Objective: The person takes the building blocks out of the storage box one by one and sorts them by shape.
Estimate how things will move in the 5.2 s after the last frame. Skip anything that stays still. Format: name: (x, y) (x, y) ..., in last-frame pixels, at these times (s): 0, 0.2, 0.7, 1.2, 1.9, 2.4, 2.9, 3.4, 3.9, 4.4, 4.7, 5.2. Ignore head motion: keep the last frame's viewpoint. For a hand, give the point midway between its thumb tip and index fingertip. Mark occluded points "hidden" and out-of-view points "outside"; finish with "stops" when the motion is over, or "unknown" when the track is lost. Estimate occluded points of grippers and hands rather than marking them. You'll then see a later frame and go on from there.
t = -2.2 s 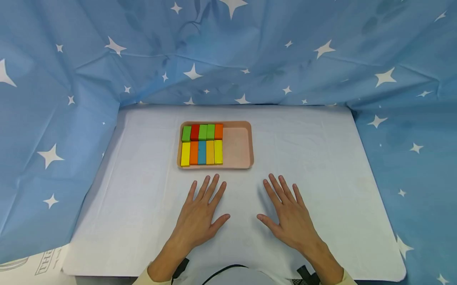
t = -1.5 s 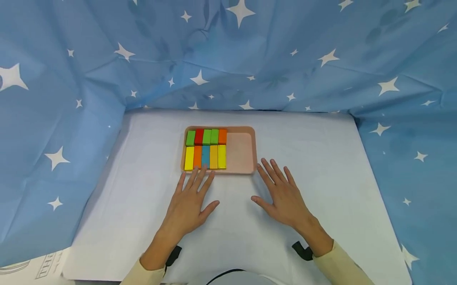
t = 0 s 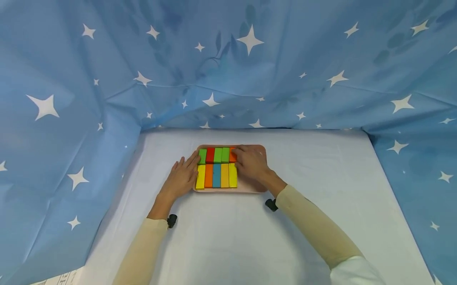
short orange block: (233, 155) (233, 155) (243, 155) (246, 159) (286, 159) (282, 159) (279, 158) stops
right hand: (238, 156) (237, 157) (245, 159) (247, 160) (286, 162) (285, 160) (282, 158) (282, 159) (255, 148) (227, 155) (227, 155) (236, 157)

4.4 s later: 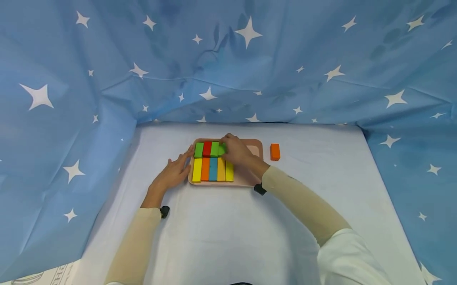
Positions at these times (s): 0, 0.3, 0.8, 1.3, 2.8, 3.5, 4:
short green block: (222, 149) (222, 149) (232, 150) (237, 150) (280, 169) (280, 168) (278, 166)
right hand: (225, 149) (224, 150) (233, 151) (239, 151) (280, 172) (277, 169) (238, 150)

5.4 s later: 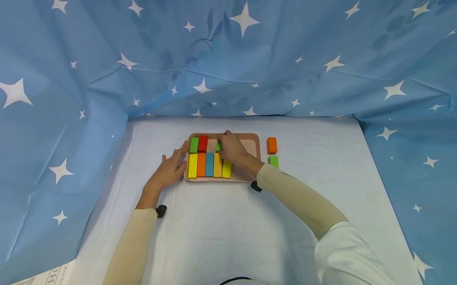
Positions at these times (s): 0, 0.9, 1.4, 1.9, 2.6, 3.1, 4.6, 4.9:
short green block: (219, 146) (249, 147) (279, 179) (278, 189) stops
right hand: (222, 148) (249, 152) (279, 184) (280, 193) (276, 189) (249, 159) (212, 148) (211, 148)

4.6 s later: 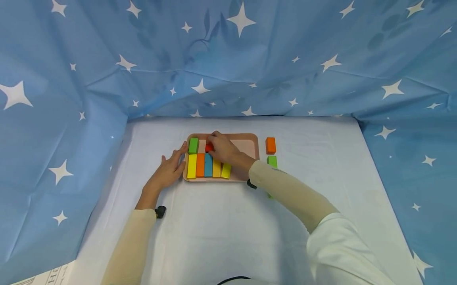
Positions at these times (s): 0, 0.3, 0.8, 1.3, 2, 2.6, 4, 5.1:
short red block: (209, 146) (209, 146) (210, 147) (224, 148) (271, 188) (277, 215) stops
right hand: (211, 148) (210, 148) (211, 149) (227, 154) (274, 195) (281, 223) (253, 178) (194, 147)

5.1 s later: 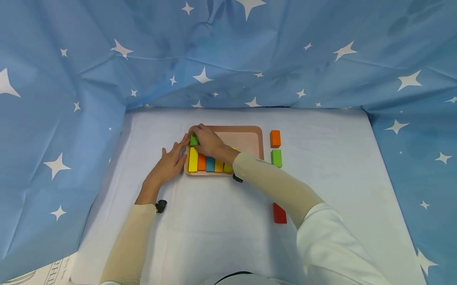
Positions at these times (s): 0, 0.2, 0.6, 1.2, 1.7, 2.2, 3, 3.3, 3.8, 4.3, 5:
short green block: (194, 139) (196, 139) (209, 138) (252, 175) (271, 213) (282, 242) (285, 246) stops
right hand: (195, 140) (198, 140) (211, 142) (256, 181) (276, 222) (287, 253) (291, 257) (290, 256) (280, 224) (241, 167) (229, 165)

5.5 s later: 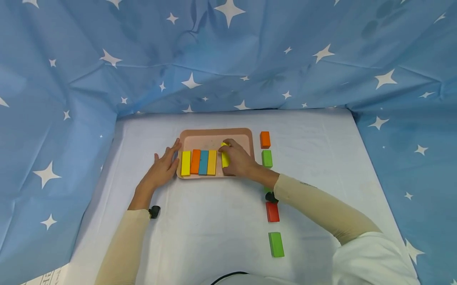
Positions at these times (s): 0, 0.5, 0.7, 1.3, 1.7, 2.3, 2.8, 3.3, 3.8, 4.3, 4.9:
long yellow block: (225, 156) (264, 135) (279, 131) (281, 135) stops
long amber block: (212, 162) (212, 162) (212, 162) (212, 162) (212, 162) (212, 162) (212, 162) (211, 164) (215, 161) (242, 150) (286, 159)
right hand: (225, 161) (262, 140) (278, 136) (280, 140) (281, 141) (266, 132) (221, 160) (212, 167) (216, 164) (244, 156) (289, 164)

